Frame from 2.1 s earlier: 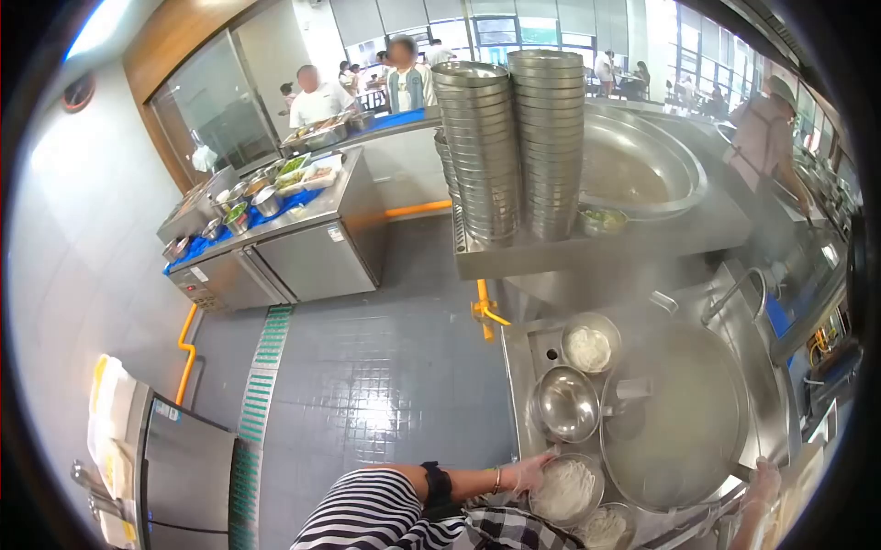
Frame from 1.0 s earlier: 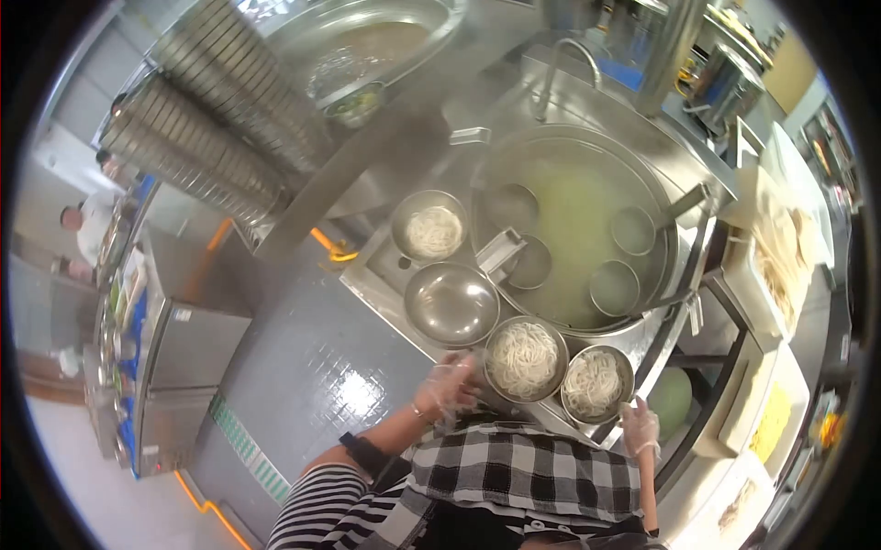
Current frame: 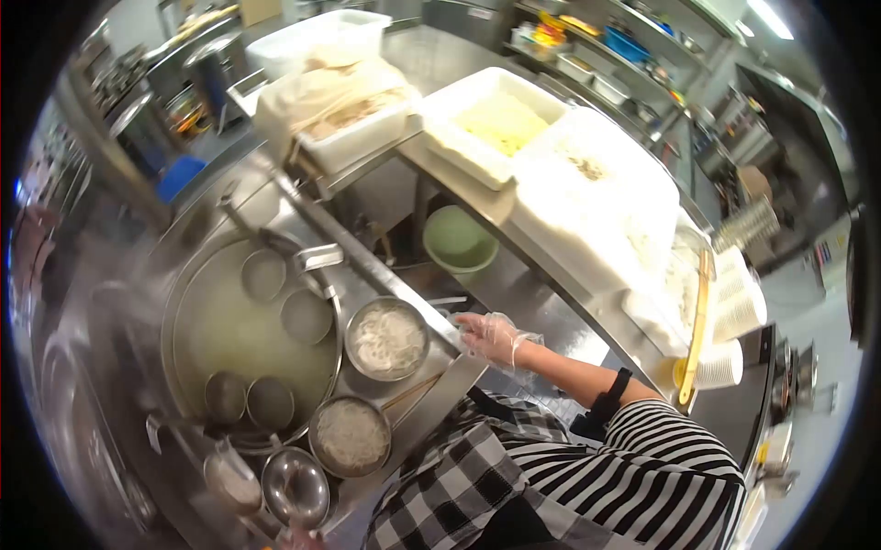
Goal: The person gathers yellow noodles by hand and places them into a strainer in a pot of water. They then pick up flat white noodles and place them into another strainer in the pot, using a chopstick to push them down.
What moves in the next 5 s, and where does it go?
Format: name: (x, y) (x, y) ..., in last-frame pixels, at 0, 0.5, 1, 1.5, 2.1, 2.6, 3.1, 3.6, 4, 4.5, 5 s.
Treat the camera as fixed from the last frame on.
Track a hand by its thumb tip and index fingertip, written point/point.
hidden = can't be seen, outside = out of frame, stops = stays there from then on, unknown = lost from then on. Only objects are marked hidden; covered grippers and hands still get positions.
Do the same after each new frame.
bunch of yellow noodles: hidden hidden hidden hidden hidden (502, 104) (527, 97) (545, 69) (555, 34) (518, 95) (547, 50)
left hand: (301, 523)/(292, 515) (358, 418)/(342, 403) (483, 363)/(481, 355) (444, 339)/(436, 334) (453, 254)/(447, 256) (450, 242)/(448, 246) (428, 252)/(424, 254) (446, 153)/(444, 146) (529, 67)/(514, 44) (514, 77)/(514, 72) (548, 40)/(554, 29)
right hand: (465, 337)/(458, 320) (652, 251)/(651, 241) (621, 163)/(616, 155) (500, 139)/(490, 135) (519, 117)/(516, 111) (502, 99)/(492, 90) (528, 103)/(526, 108) (547, 61)/(542, 59) (562, 26)/(558, 26) (526, 104)/(529, 111) (561, 52)/(555, 49)

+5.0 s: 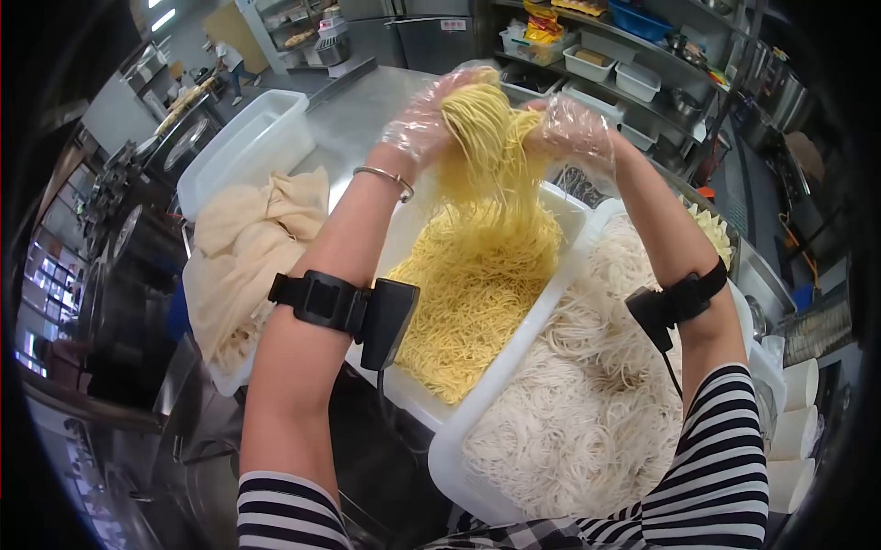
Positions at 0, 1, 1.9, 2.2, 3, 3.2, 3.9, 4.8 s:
bunch of yellow noodles: (489, 144) (432, 53) (424, 159) (417, 184) (420, 144) (473, 105) (175, 530) (270, 540)
left hand: (481, 122)/(488, 82) outside (397, 133)/(399, 116) (423, 150)/(422, 121) (408, 129)/(409, 86) (474, 73)/(475, 39) (131, 522)/(119, 481) outside/(261, 537)
right hand: (523, 138)/(512, 125) (537, 236)/(542, 228) (469, 82)/(422, 125) (450, 44)/(407, 118) (494, 71)/(485, 67) (490, 33)/(461, 42) (118, 495)/(121, 477) outside/(220, 547)

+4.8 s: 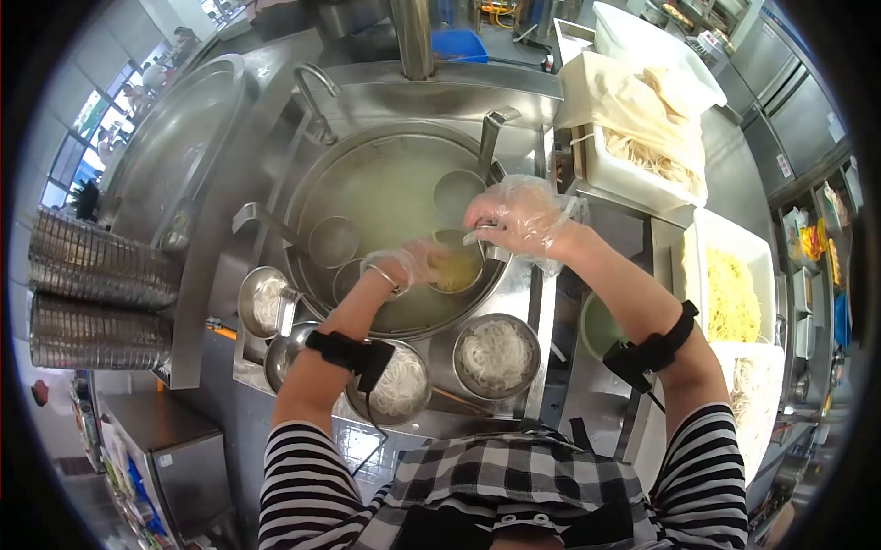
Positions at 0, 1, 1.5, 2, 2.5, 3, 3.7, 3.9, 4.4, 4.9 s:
bunch of flat white noodles: hidden hidden hidden hidden hidden (650, 482) (706, 541) outside (693, 533) (729, 541)
wire skimmer with wooden handle: hidden hidden (649, 524) (737, 478) (736, 393) stops
white tub of thin white noodles: (750, 406) (750, 406) (750, 406) (715, 475) (713, 476) (710, 480) (701, 507) stops
left hand: (440, 277)/(443, 254) (478, 320)/(489, 308) (635, 440)/(646, 437) (640, 441)/(645, 443) (639, 439)/(645, 441) (638, 438)/(646, 442) (667, 459)/(680, 455) (702, 521)/(723, 506) (706, 540)/(709, 535) (741, 548)/(745, 543)
right hand: (477, 232)/(481, 221) (586, 336)/(590, 315) (620, 533)/(646, 533) (688, 515)/(715, 504) (719, 469)/(730, 461) (639, 474)/(657, 484) outside/(735, 539) outside/(735, 546) (681, 541)/(695, 533) (682, 534)/(688, 534)

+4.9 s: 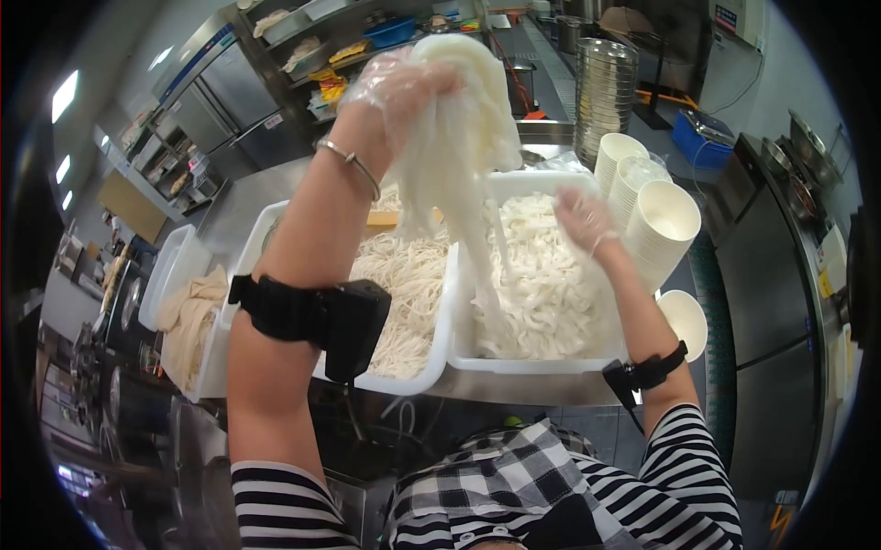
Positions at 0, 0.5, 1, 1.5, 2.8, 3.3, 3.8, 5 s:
bunch of flat white noodles: (458, 131) (379, 113) (379, 127) (416, 231) (472, 225) (427, 213) (431, 232) (209, 333)
left hand: (457, 82)/(457, 76) (350, 15)/(357, 9) (357, 71)/(357, 64) (394, 191)/(385, 176) (428, 191)/(444, 177) (391, 186)/(417, 179) (394, 210)/(401, 200) (130, 372)/(139, 338)
right hand: (555, 208)/(562, 190) (532, 308)/(540, 302) (528, 214)/(517, 156) (405, 234)/(388, 231) (480, 173)/(472, 153) (449, 167)/(454, 179) (464, 179)/(460, 177) (242, 227)/(239, 265)

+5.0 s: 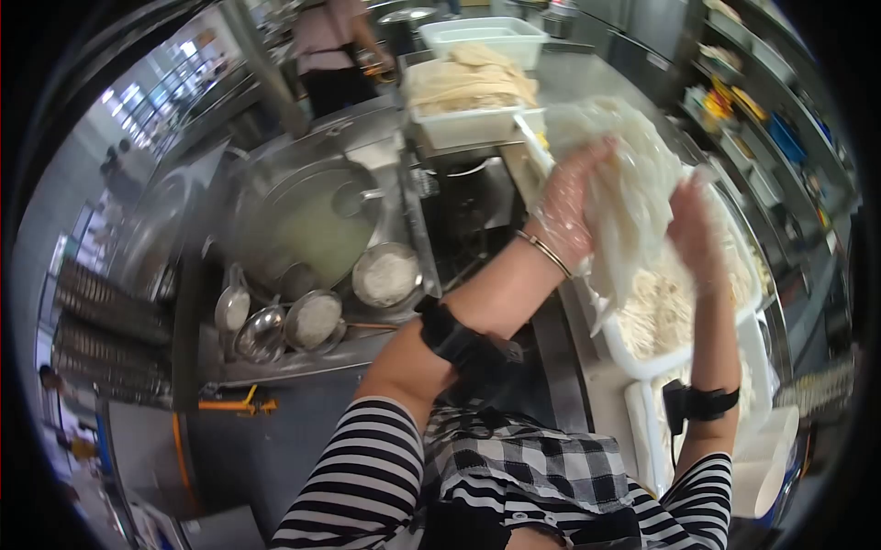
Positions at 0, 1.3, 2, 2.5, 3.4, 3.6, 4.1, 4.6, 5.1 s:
bunch of flat white noodles: (626, 186) (291, 287) (291, 287) (288, 268) (261, 261) stops
perforated steel noodle basket: (297, 282) (297, 282) (297, 282) (290, 264) (299, 288) (296, 287) stops
perforated steel noodle basket: hidden (379, 216) (379, 216) (379, 216) (379, 216) (379, 216) (358, 231) (355, 224) (362, 232)
left hand: (611, 140)/(624, 134) (243, 257)/(244, 245) (237, 265)/(231, 255) (223, 230)/(228, 226) (243, 276)/(243, 271) (244, 274)/(244, 269) (242, 273)/(241, 268) (244, 274)/(243, 270) (245, 259)/(243, 260)
right hand: (695, 176)/(655, 174) (298, 268)/(298, 267) (407, 255)/(405, 238) (300, 256)/(287, 253) (430, 252)/(435, 253) (399, 215)/(399, 212) (335, 211)/(333, 216) (379, 153)/(370, 155) (279, 240)/(282, 242)

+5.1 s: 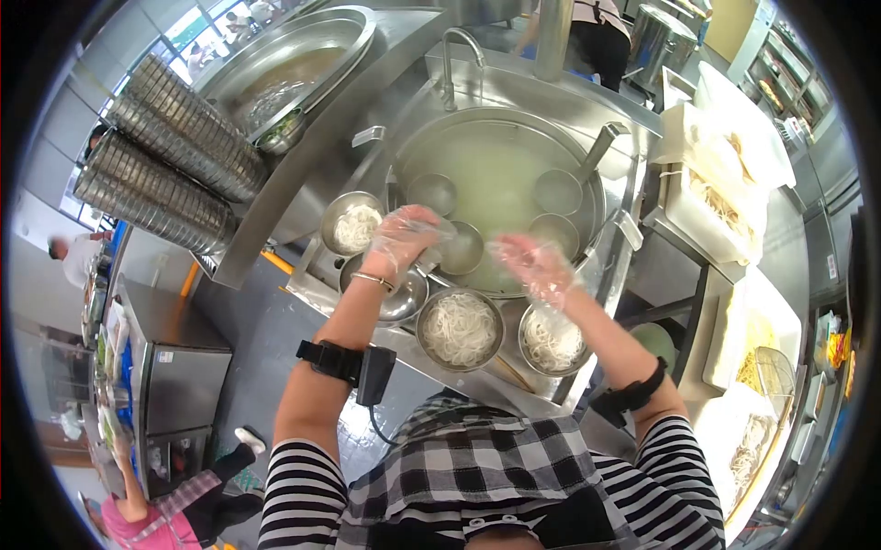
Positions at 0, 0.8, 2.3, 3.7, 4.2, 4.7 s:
bunch of flat white noodles: (443, 237) (421, 231) (315, 289) (131, 359) (119, 357) (119, 357)
perforated steel noodle basket: (458, 247) (463, 240) (385, 165) hidden hidden hidden
shiny steel bowl: (392, 291) (382, 286) (324, 281) (130, 361) (119, 357) (119, 357)
left hand: (444, 239)/(438, 232) (365, 315)/(360, 305) (302, 296)/(317, 273) (141, 373)/(141, 369) (149, 346)/(152, 345) (187, 346)/(188, 353)
right hand: (504, 255)/(497, 242) (454, 308)/(441, 297) (400, 328)/(420, 305) (428, 287)/(425, 289) (312, 320)/(326, 326) (252, 346)/(258, 361)

